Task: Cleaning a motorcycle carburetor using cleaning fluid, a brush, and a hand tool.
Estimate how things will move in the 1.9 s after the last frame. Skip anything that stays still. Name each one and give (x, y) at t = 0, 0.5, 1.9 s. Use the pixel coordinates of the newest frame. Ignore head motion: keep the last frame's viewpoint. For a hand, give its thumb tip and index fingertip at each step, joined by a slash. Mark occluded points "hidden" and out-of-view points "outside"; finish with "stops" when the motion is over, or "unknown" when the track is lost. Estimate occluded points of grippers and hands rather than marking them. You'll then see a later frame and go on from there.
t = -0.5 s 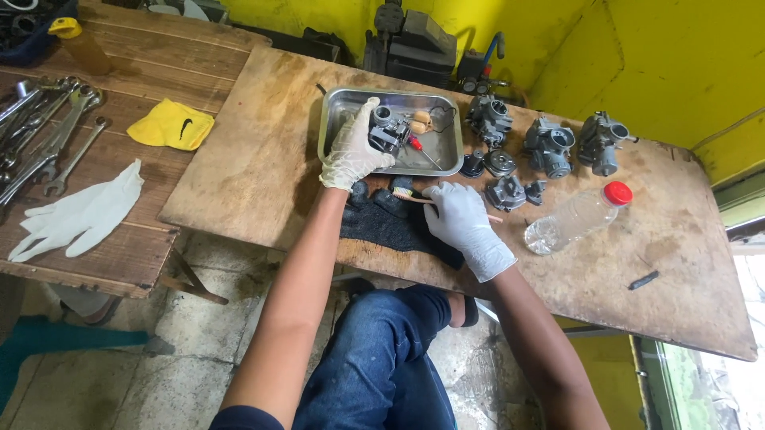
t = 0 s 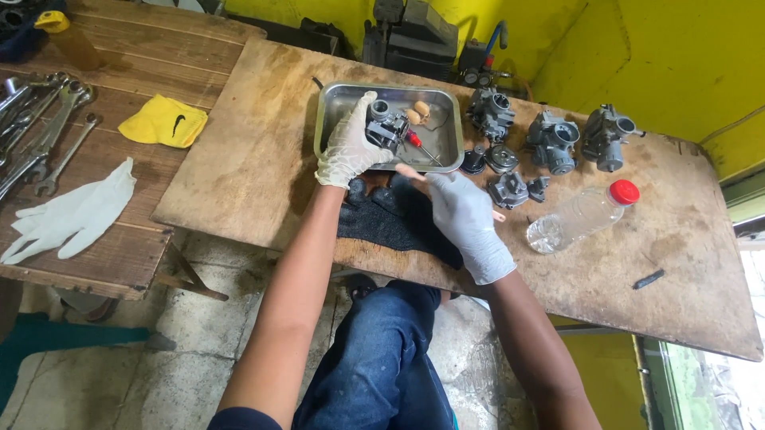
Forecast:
peach-colored toothbrush: (449, 192) (457, 158) (433, 105)
left hand: (394, 151)/(376, 89) (393, 150)/(374, 90) (387, 148)/(350, 67)
right hand: (432, 185)/(433, 185) (430, 162)/(436, 154) (412, 109)/(407, 98)

